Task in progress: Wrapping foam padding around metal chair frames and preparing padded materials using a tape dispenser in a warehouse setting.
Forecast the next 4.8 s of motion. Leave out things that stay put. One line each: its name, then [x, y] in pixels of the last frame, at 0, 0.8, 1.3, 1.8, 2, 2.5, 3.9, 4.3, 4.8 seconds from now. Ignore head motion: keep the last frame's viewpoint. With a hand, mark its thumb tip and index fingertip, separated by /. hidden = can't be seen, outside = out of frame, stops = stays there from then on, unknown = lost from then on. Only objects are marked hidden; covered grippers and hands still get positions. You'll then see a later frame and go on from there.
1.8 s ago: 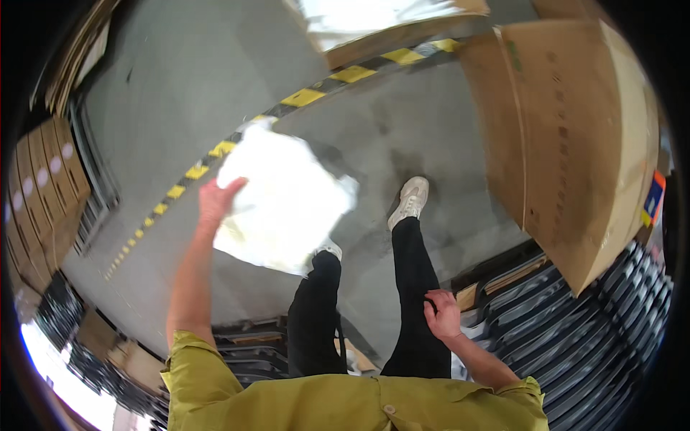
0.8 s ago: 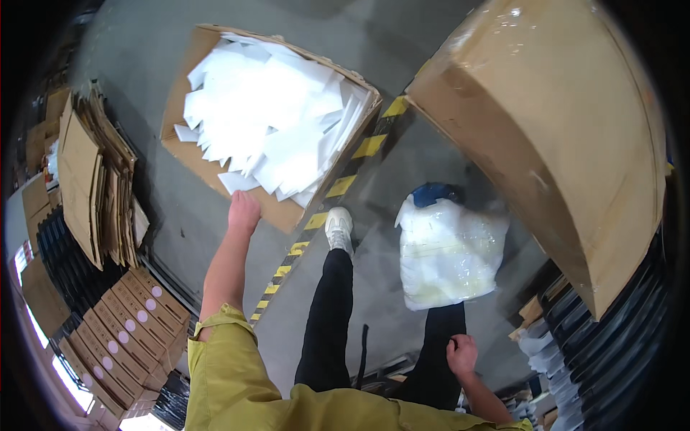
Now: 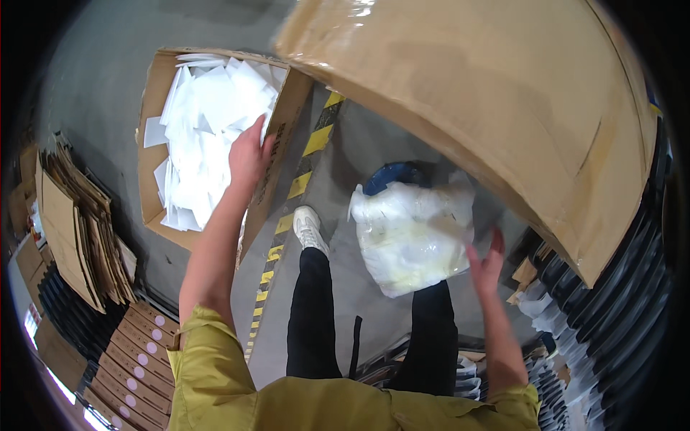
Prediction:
stool with plastic-wrapped white cushion: [412, 235] [386, 259] [428, 251] stops
left hand: [273, 139]/[263, 122] [266, 280]/[266, 285] [314, 303]/[278, 267] [322, 161]/[279, 124] [320, 148]/[286, 116] [327, 198]/[282, 181] [234, 159]/[220, 147] [243, 177]/[233, 171] [265, 125]/[236, 121]
right hand: [472, 245]/[493, 227] [420, 264]/[422, 260] [438, 310]/[441, 299] [480, 259]/[485, 249] [480, 248]/[485, 240] [444, 261]/[446, 250] unknown

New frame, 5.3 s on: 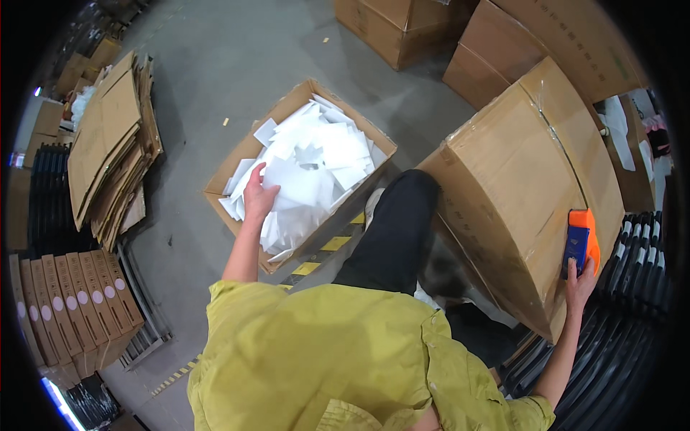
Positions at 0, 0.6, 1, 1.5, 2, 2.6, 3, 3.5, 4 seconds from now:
orange and blue tape dispenser: [581, 242] [577, 233] [577, 233] [579, 251] [579, 277] [577, 281] [577, 281] [577, 281] [585, 282]
white foam sheet: [293, 183] [238, 177] [233, 143] [421, 64] [538, 154] [555, 223] [552, 165] [564, 237] [568, 240]
white foam sheet: hidden hidden hidden hidden [538, 179] [543, 155] [535, 184] [543, 220] [553, 211]
white foam sheet: hidden hidden hidden hidden hidden hidden [509, 123] [528, 136] [528, 136]
white foam sheet: hidden hidden hidden hidden hidden hidden [520, 151] [489, 131] [489, 131]
white foam sheet: hidden hidden hidden [457, 156] [574, 183] stops
left hand: [277, 189]/[264, 165] [225, 191]/[213, 180] [216, 161]/[208, 145] [384, 45]/[388, 18] [532, 130]/[532, 124] [521, 175]/[531, 137] [502, 119]/[502, 98] [535, 219]/[542, 198] [541, 254]/[560, 240]
right hand: [573, 259]/[582, 257] [567, 252]/[581, 252] [564, 253]/[578, 253] [565, 268]/[577, 272] [569, 272]/[594, 266] [555, 234]/[560, 231] [546, 185]/[553, 181] [557, 255]/[570, 258] [574, 290]/[577, 297]

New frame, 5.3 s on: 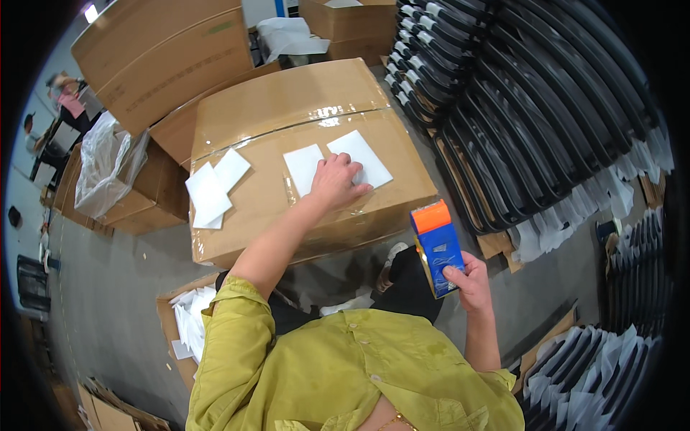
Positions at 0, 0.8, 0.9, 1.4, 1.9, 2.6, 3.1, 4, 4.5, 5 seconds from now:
orange and blue tape dispenser: [438, 248] [434, 263] [433, 263] [418, 277] [419, 278] [424, 250] [416, 246] [417, 248] [404, 250] [408, 250]
white foam sheet: [360, 159] [383, 177] [381, 177] [378, 176] [378, 176] [378, 176] [376, 181] [381, 178] [368, 179] [378, 172]
left hand: [366, 188]/[358, 171] [393, 212]/[388, 192] [386, 214]/[382, 193] [411, 242]/[411, 245] [403, 238]/[400, 237] [397, 182]/[390, 185] [374, 158]/[368, 154] [349, 194]/[346, 193] [387, 246]/[397, 240] [395, 244]/[391, 240]
right hand: [445, 269]/[443, 257] [439, 292]/[437, 271] [438, 294]/[437, 271] [426, 308]/[428, 281] [428, 307]/[426, 287] [437, 278]/[434, 266] [429, 264]/[425, 256] [431, 254]/[423, 252] [427, 248]/[413, 245] [414, 260]/[432, 229]

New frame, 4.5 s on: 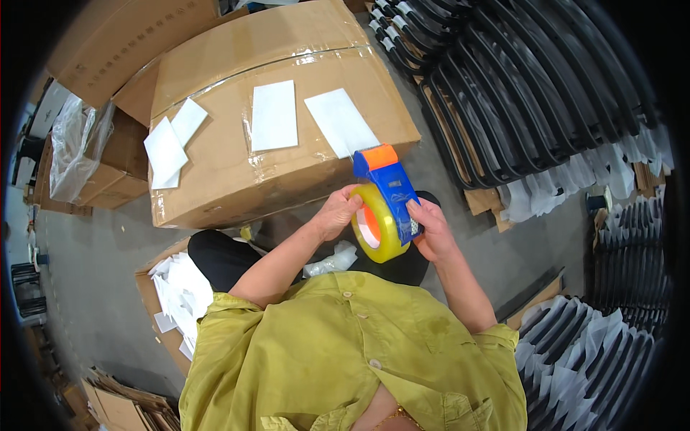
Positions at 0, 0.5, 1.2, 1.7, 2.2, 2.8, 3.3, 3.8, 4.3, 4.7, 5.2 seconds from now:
orange and blue tape dispenser: [384, 205] [389, 205] [386, 207] [379, 208] [378, 208] [400, 224] [401, 231] [404, 245] [399, 245] [480, 132] [460, 136]
white foam sheet: [342, 123] [354, 115] [333, 132] [334, 130] [337, 133] [341, 138] [345, 141] [341, 120] [395, 192] [127, 168] [173, 179]
left hand: [364, 199]/[376, 192] [375, 197]/[371, 192] [372, 189]/[372, 192] [363, 183]/[377, 187] [321, 145]/[320, 139] unknown
right hand: [410, 203]/[395, 200] [395, 217]/[416, 182] [395, 222]/[403, 188] [400, 205]/[383, 205] [391, 222]/[378, 209] [409, 245]/[402, 233] [413, 251]/[399, 236] [416, 271]/[403, 251] [411, 231]/[401, 229] [469, 143]/[477, 142] [451, 141]/[454, 142]

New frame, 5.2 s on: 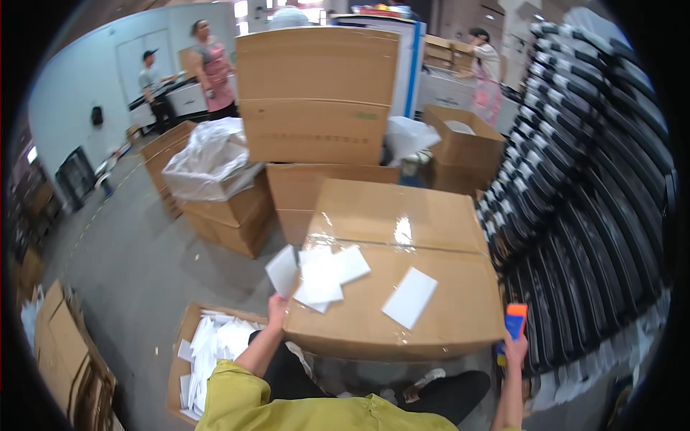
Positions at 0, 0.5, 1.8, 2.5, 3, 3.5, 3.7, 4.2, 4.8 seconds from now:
orange and blue tape dispenser: [513, 328] [527, 346] [518, 408] [501, 387] [456, 406] [439, 407] [436, 400] [430, 390] [432, 399]
large taped cardboard box: [394, 264] [398, 279] stops
white foam sheet: [282, 270] [289, 210] [342, 198] stops
white foam sheet: [410, 297] [410, 297] [410, 297] [421, 314] [432, 330] [432, 330] [432, 330] [430, 331] [423, 331]
left hand: [294, 300]/[294, 295] [275, 231]/[271, 223] [339, 203]/[323, 195] [415, 355]/[424, 331] [451, 362]/[449, 365] [426, 332]/[422, 334] [420, 313]/[415, 311] [415, 298]/[410, 287] [425, 347]/[425, 345]
right hand: [506, 330]/[508, 332] [523, 345]/[523, 350] [518, 406]/[517, 409] [501, 396]/[502, 389] outside/[455, 412] outside/[441, 420] [435, 421]/[437, 413] [432, 400]/[425, 394] [431, 420]/[430, 412]

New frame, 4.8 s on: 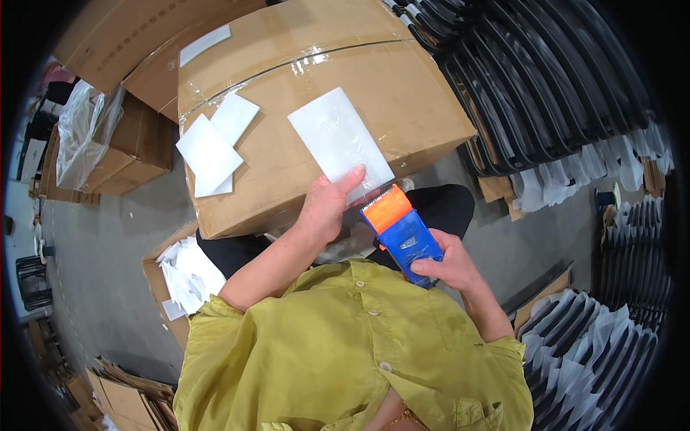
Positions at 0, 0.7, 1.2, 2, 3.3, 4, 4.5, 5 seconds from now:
orange and blue tape dispenser: [403, 235] [401, 216] [412, 228] [411, 224] [436, 230] [423, 232] [435, 241] [423, 202]
white foam sheet: [340, 144] [439, 262] [194, 63] [210, 62] stops
white foam sheet: [209, 153] [209, 153] [209, 153] [209, 153] [364, 134] [367, 138] stops
left hand: [363, 166]/[365, 164] [395, 233]/[407, 224] [188, 82]/[177, 73] [234, 74]/[227, 63] [334, 122]/[330, 105] [378, 188]/[369, 180] [375, 148]/[369, 152] [354, 117]/[348, 113]
right hand: [412, 266]/[408, 251] [424, 245]/[414, 236] [417, 228]/[410, 229] [419, 230]/[412, 232] [448, 253]/[438, 234] [437, 263]/[430, 242] [447, 270]/[441, 250] [432, 216]/[427, 211]

